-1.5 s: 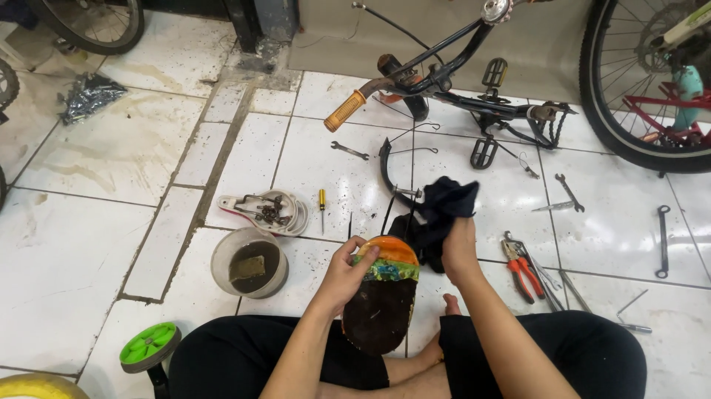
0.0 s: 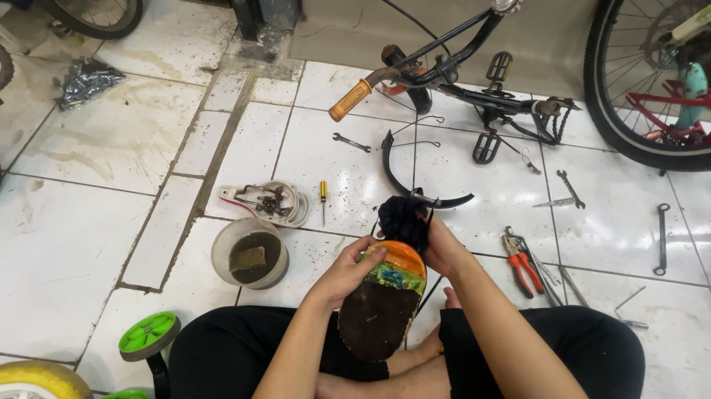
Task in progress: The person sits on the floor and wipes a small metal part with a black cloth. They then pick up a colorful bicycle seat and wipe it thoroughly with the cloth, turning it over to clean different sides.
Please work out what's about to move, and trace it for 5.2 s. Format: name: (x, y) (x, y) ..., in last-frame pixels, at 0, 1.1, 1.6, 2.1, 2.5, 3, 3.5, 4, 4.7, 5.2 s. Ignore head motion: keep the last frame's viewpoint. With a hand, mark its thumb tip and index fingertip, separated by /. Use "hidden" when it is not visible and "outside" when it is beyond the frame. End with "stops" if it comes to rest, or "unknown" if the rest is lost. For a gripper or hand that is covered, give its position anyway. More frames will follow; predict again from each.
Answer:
colorful bicycle seat with metal struts: (381, 299) (381, 293) (379, 292) (382, 295) (382, 293) (360, 270) (359, 269) (377, 263) (364, 237) (363, 238)
dark navy cloth: (403, 219) (420, 215) (418, 206) (427, 200) (417, 207) (413, 260) (403, 264) (405, 238) (441, 221) (509, 215)
left hand: (392, 250)/(384, 261) (389, 250)/(380, 257) (384, 247)/(377, 257) (393, 257)/(382, 257) (384, 245)/(379, 253) (349, 214)/(351, 216) (334, 222)/(340, 230) (371, 237)/(356, 234) (359, 258)/(353, 230) (352, 258)/(344, 232)
right hand: (418, 206)/(398, 210) (423, 208)/(416, 195) (419, 205)/(412, 178) (427, 187)/(423, 192) (427, 203)/(424, 177) (430, 248)/(408, 231) (393, 249)/(397, 266) (395, 227)/(404, 238) (433, 203)/(437, 219) (550, 190)/(529, 191)

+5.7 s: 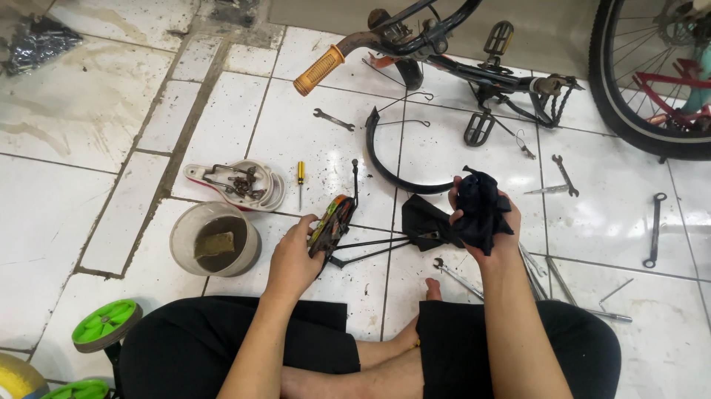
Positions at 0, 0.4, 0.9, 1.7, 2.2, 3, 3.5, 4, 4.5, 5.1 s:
colorful bicycle seat with metal struts: (331, 227) (337, 228) (339, 228) (343, 226) (346, 227) (337, 237) stops
dark navy cloth: (480, 209) (524, 172) (530, 166) (485, 132) (374, 131) (339, 232) (326, 252) (354, 255) (461, 218) (442, 237)
left hand: (320, 251)/(313, 218) (347, 247)/(329, 221) (328, 246)/(329, 213) (349, 240)/(347, 218) (372, 238)/(377, 224) (342, 251)/(348, 225) (314, 272)/(305, 247) (314, 266)/(309, 251) (318, 266)/(311, 251) (320, 250)/(317, 229)
right hand: (498, 186)/(473, 176) (539, 157)/(536, 159) (623, 117)/(630, 98) (566, 61)/(558, 23) (417, 95)/(395, 61) (369, 233)/(353, 194) (342, 275)/(338, 261) (369, 265)/(370, 255) (474, 222)/(480, 215) (445, 242)/(455, 221)

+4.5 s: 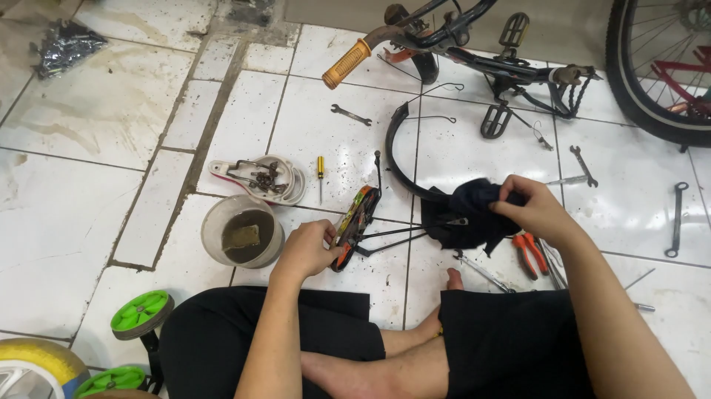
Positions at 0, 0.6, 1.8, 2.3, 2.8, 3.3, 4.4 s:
colorful bicycle seat with metal struts: (354, 227) (354, 226) (359, 206) (352, 222) (359, 228) (358, 227) (318, 217)
dark navy cloth: (480, 206) (460, 226) (400, 221) (389, 232) (396, 231) (401, 241) (475, 196)
left hand: (340, 254)/(332, 240) (342, 239)/(338, 219) (354, 207)/(333, 181) (384, 236)/(328, 170) (396, 252)/(332, 170) (384, 237)/(326, 175) (333, 209)/(272, 174)
right hand: (493, 210)/(498, 203) (464, 230)/(473, 210) (386, 209)/(396, 213) (412, 200)/(385, 212) (388, 216)/(381, 212) (418, 210)/(394, 219) (511, 192)/(491, 176)

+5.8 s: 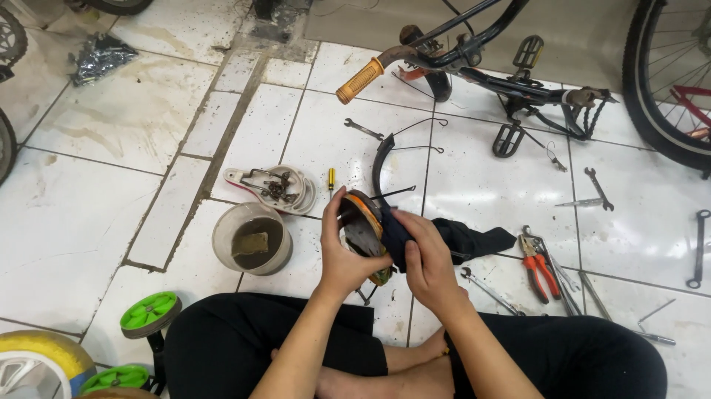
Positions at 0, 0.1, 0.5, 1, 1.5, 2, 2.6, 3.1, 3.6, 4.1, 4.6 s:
colorful bicycle seat with metal struts: (364, 233) (373, 237) (377, 239) (335, 228) (352, 235) (336, 232) (315, 222) (331, 226) (339, 226) (359, 234) (358, 231)
dark navy cloth: (396, 236) (406, 241) (417, 246) (463, 232) (428, 231) (480, 227) (468, 208) (474, 212) stops
black rag: (472, 239) (472, 239) (472, 239) (472, 239) (472, 239) (472, 239) (472, 239) (450, 232) (520, 189) (368, 251) (379, 243)
left hand: (391, 252)/(344, 187) (400, 259)/(354, 190) (406, 258)/(359, 198) (365, 236)/(303, 184) (384, 249)/(326, 193) (365, 240)/(301, 191) (335, 215)/(268, 191) (348, 218)/(285, 191) (357, 228)/(299, 185) (389, 246)/(346, 193) (387, 249)/(344, 195)
right hand: (410, 240)/(393, 212) (423, 235)/(403, 222) (441, 222)/(419, 237) (480, 206)/(470, 225) (455, 216)/(430, 219) (519, 206)/(495, 223) (484, 221)/(494, 204) (500, 227)/(494, 217) (598, 199)/(595, 188) (397, 236)/(389, 239) (464, 209)/(445, 235)

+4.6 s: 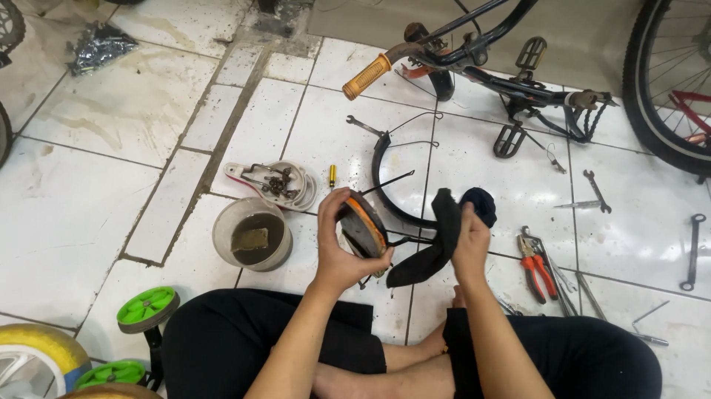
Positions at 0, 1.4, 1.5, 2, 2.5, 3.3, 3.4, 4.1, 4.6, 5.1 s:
colorful bicycle seat with metal struts: (363, 228) (380, 232) (374, 234) (377, 234) (365, 236) (352, 238) (370, 242) (341, 228) (333, 224) (355, 233)
black rag: (433, 244) (418, 244) (409, 248) (422, 248) (435, 236) (457, 235) (433, 243) (478, 236) (502, 222) (456, 200)
left hand: (392, 247)/(350, 192) (404, 256)/(371, 198) (401, 253)/(364, 198) (404, 255)/(368, 200) (392, 249)/(346, 197) (380, 243)/(325, 193) (402, 254)/(351, 198) (368, 227)/(305, 184) (341, 214)/(286, 190) (384, 230)/(321, 190)
right hand: (468, 207)/(448, 233) (432, 227)/(404, 216) (424, 232)/(399, 223) (441, 221)/(415, 249) (441, 221)/(422, 238) (461, 218)/(446, 231) (437, 221)/(422, 233) (501, 210)/(484, 225) (545, 213)/(531, 198) (420, 238)/(453, 194)

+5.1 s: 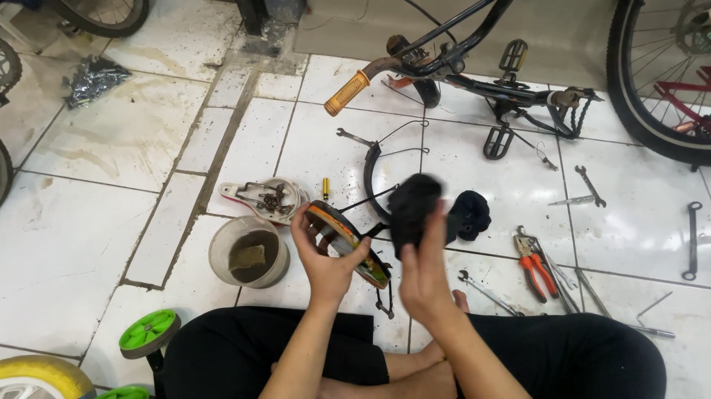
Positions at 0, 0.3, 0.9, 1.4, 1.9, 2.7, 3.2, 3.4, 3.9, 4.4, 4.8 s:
colorful bicycle seat with metal struts: (345, 244) (361, 243) (351, 243) (344, 244) (345, 242) (380, 260) (373, 229) (357, 231) (355, 230) (330, 218) (339, 229)
black rag: (414, 211) (396, 239) (434, 230) (481, 235) (386, 237) (392, 193) (412, 229) (394, 239) (387, 236) (443, 236) (373, 196)
left hand: (374, 240)/(310, 204) (393, 254)/(340, 205) (386, 253)/(327, 208) (370, 242)/(309, 205) (378, 243)/(319, 201) (402, 296)/(382, 224) (378, 257)/(358, 199) (382, 242)/(363, 208) (373, 229)/(360, 211) (331, 213)/(319, 203) (352, 222)/(342, 211)
right hand: (407, 245)/(436, 201) (400, 238)/(397, 249) (458, 214)/(452, 242) (515, 203)/(501, 212) (409, 232)/(397, 229) (398, 229)/(388, 203) (409, 221)/(407, 217) (389, 231)/(390, 225) (386, 231)/(385, 215) (450, 234)/(449, 221) (381, 235)/(369, 211)

